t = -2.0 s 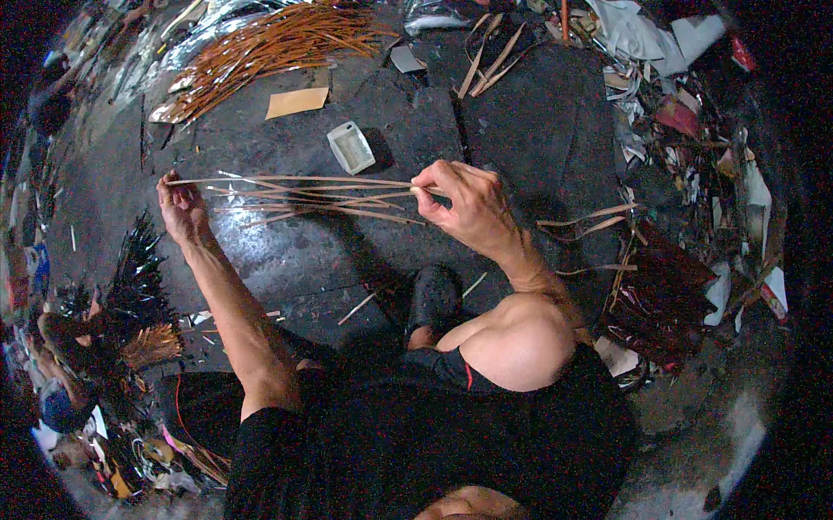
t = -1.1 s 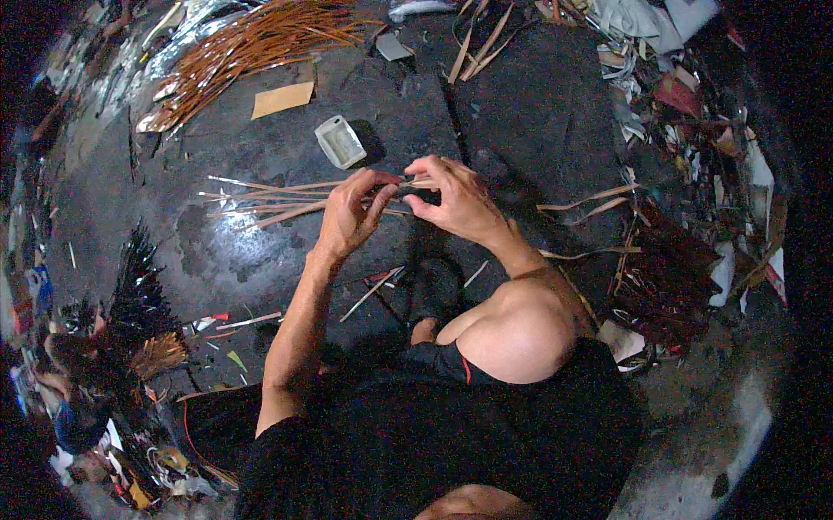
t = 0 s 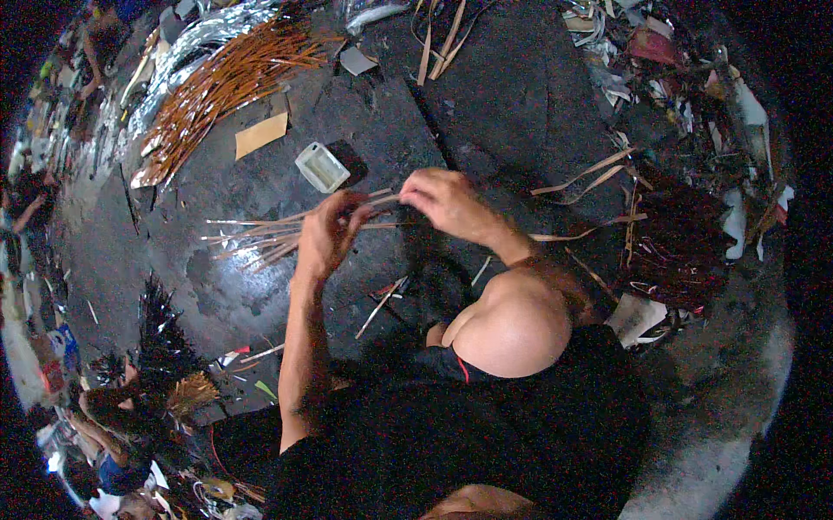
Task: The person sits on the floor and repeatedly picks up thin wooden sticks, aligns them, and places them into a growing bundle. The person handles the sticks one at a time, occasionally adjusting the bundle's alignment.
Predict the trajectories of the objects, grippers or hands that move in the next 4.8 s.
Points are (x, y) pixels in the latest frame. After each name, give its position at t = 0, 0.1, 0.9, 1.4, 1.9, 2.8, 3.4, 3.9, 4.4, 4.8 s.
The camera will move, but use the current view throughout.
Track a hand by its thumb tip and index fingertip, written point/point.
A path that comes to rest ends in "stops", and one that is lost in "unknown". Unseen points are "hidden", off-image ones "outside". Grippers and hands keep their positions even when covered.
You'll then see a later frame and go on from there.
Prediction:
thin tan strip: (375, 201) (354, 195) (373, 195) (356, 199) stops
thin tan strip: (459, 44) (459, 44) (468, 48) (491, 111) (433, 181) (333, 202) (276, 220) (270, 217) (268, 227) (326, 229)
left hand: (360, 208)/(357, 202) (322, 213)/(320, 208) (279, 249)/(277, 240) (406, 174)/(408, 175) (369, 162)/(368, 159) (254, 197)/(262, 185) (165, 240)/(169, 227) (143, 248)/(152, 239) (146, 252)/(154, 245) (279, 223)/(271, 204)
right hand: (408, 196)/(411, 191) (439, 163)/(443, 163) (462, 63)/(452, 53) (450, 154)/(439, 135) (391, 195)/(390, 161) (356, 196)/(357, 186) (380, 209)/(382, 200) (394, 204)/(397, 194) (393, 217)/(394, 209) (370, 220)/(371, 212)

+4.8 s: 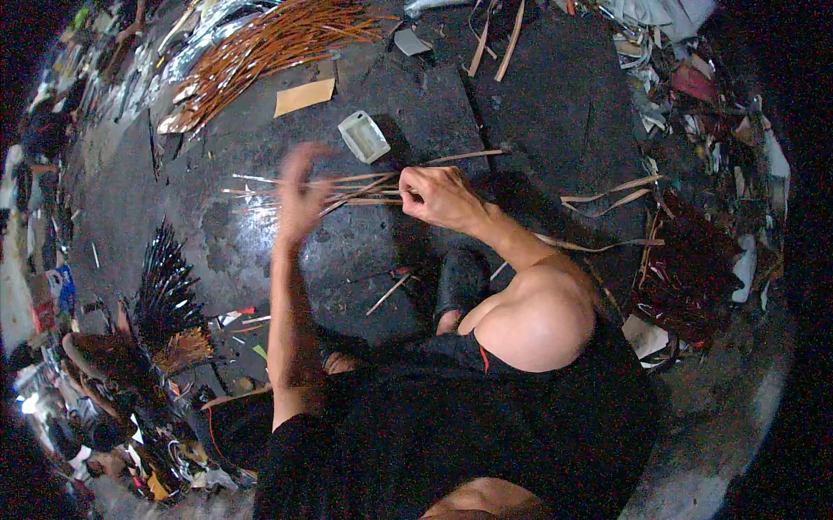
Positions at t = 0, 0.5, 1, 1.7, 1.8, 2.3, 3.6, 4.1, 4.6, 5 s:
thin tan strip: (371, 191) (408, 191) (407, 194) (413, 195) (411, 195) (410, 196) (398, 177) (408, 182) hidden hidden
thin tan strip: (513, 39) (513, 39) (513, 39) (513, 39) (513, 39) (513, 39) (513, 39) (513, 39) (535, 34) (459, 122)
left hand: (314, 183)/(309, 163) (409, 197)/(407, 189) (415, 200)/(411, 193) (420, 199)/(415, 195) (423, 199)/(418, 195) (407, 199)/(404, 192) (315, 196)/(314, 188) (315, 214)/(310, 197) (354, 176)/(355, 163) (449, 131)/(448, 120)
right hand: (407, 195)/(411, 187) (433, 199)/(433, 184) (432, 201)/(432, 187) (448, 199)/(448, 188) (445, 200)/(446, 189) (433, 208)/(434, 186) (479, 176)/(480, 171) (501, 79)/(492, 71) (537, 63)/(541, 60) (474, 121)/(476, 107)

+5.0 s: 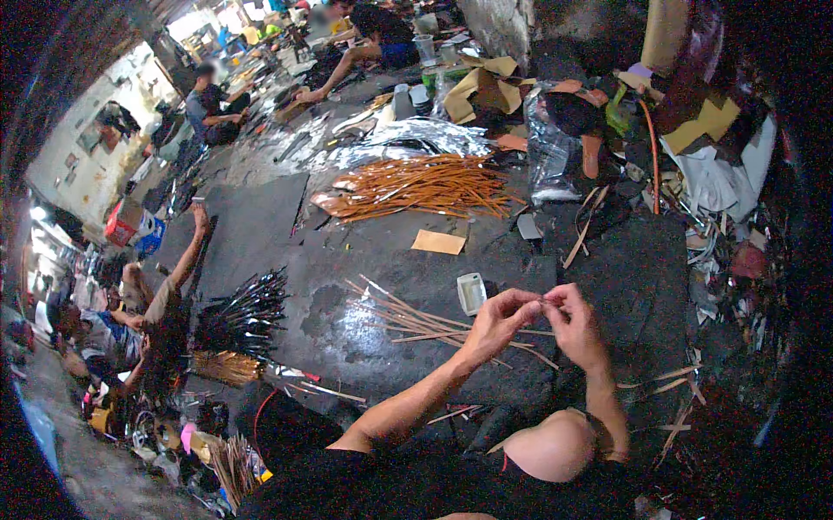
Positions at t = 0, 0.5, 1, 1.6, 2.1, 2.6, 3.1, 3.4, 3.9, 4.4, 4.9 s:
thin tan strip: (543, 303) (507, 308) (491, 313) (462, 310) (432, 314) (421, 314) (425, 314) (473, 336) (473, 336) hidden hidden
thin tan strip: (581, 237) (581, 237) (581, 237) (581, 237) (581, 237) (581, 237) (581, 237) (581, 237) (588, 213) (604, 239) (520, 314)
left hand: (533, 307)/(536, 299) (488, 302)/(495, 296) (467, 294)/(473, 294) (396, 272)/(402, 269) (338, 268)/(340, 263) (311, 264)/(316, 260) (310, 269)/(316, 266) (335, 294)/(327, 288) (360, 306)/(355, 298) (492, 283)/(496, 273) (497, 294)/(500, 295)
right hand: (551, 304)/(556, 295) (500, 313)/(506, 301) (490, 317)/(497, 310) (497, 335)/(503, 328) (499, 347)/(504, 340) (506, 348)/(512, 343) (515, 351)/(520, 341) (558, 285)/(565, 279) (578, 237)/(578, 235) (611, 248)/(603, 242) (508, 311)/(514, 296)

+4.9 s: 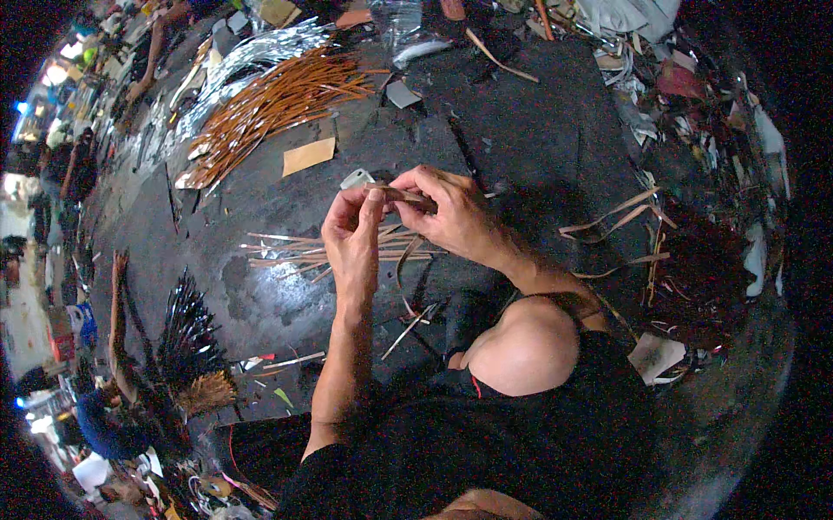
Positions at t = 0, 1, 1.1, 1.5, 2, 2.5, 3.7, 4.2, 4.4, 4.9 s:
thin tan strip: (419, 203) (356, 236) (334, 240) (304, 246) (308, 245) (381, 239) (412, 235) (420, 233) (403, 241) (389, 250)
left hand: (376, 193)/(382, 192) (255, 234)/(261, 220) (238, 236)/(244, 224) (197, 251)/(205, 242) (210, 256)/(216, 249) (393, 241)/(392, 230) (376, 247)/(375, 237) (386, 244)/(383, 237) (401, 244)/(396, 237) (400, 252)/(398, 245)
right hand: (400, 207)/(400, 187) (390, 236)/(393, 224) (393, 240)/(395, 229) (410, 244)/(413, 233) (403, 241)/(405, 232) (404, 240)/(405, 229) (468, 232)/(471, 222) (468, 231)/(474, 218) (435, 247)/(436, 232) (420, 249)/(423, 240)

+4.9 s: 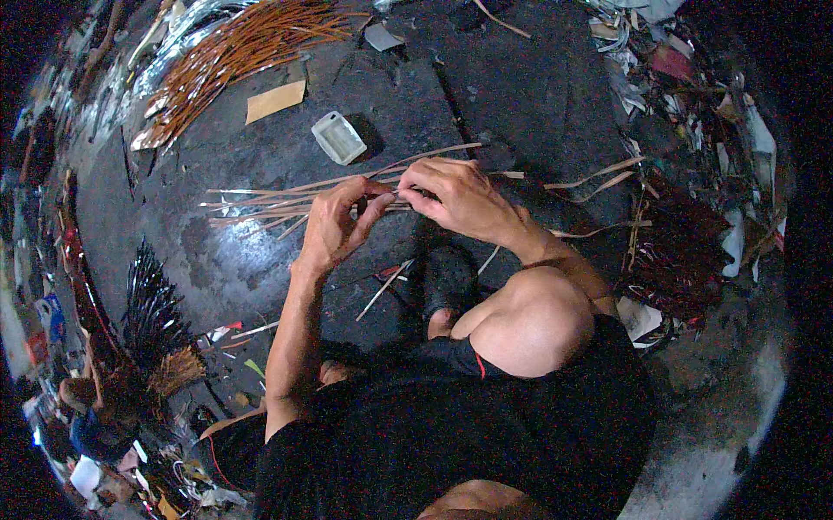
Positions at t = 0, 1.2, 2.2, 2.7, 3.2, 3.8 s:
thin tan strip: (388, 194) (362, 183) hidden hidden hidden hidden
thin tan strip: (498, 21) (498, 21) (497, 70) (448, 171) (399, 159) (383, 156)
left hand: (386, 200)/(383, 192) (270, 214)/(262, 196) (439, 123)/(430, 80) (356, 204)/(361, 205) (368, 157)/(364, 160) (343, 151)/(352, 145)
right hand: (410, 197)/(414, 187) (478, 76)/(485, 64) (525, 72)/(520, 68) (546, 158)/(549, 159) (383, 181)/(381, 146) (375, 165)/(380, 149)

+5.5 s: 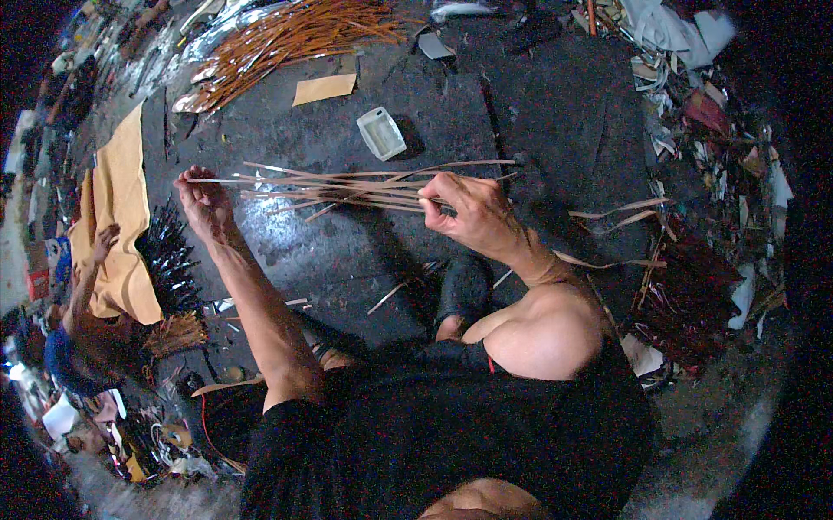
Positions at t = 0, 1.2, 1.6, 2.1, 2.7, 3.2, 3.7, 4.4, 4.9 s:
thin tan strip: (306, 183) (402, 190) hidden hidden hidden hidden hidden hidden hidden
thin tan strip: (618, 209) (618, 209) (635, 203) (525, 141) (451, 129) (393, 130) (336, 152) (317, 172) (319, 177)
left hand: (176, 185)/(185, 178) (222, 193)/(210, 195) (274, 153)/(269, 142) (444, 136)/(448, 133) (386, 140)/(395, 134) (305, 143)/(313, 134) (226, 158)/(233, 148) (180, 174)/(186, 167) (176, 184)/(183, 178)
right hand: (428, 202)/(434, 193) (485, 193)/(489, 184) (598, 209)/(596, 199) (496, 162)/(491, 149) (410, 156)/(420, 141) (413, 172)/(417, 162) (422, 186)/(429, 179) (436, 195)/(442, 186) (450, 197)/(457, 187)

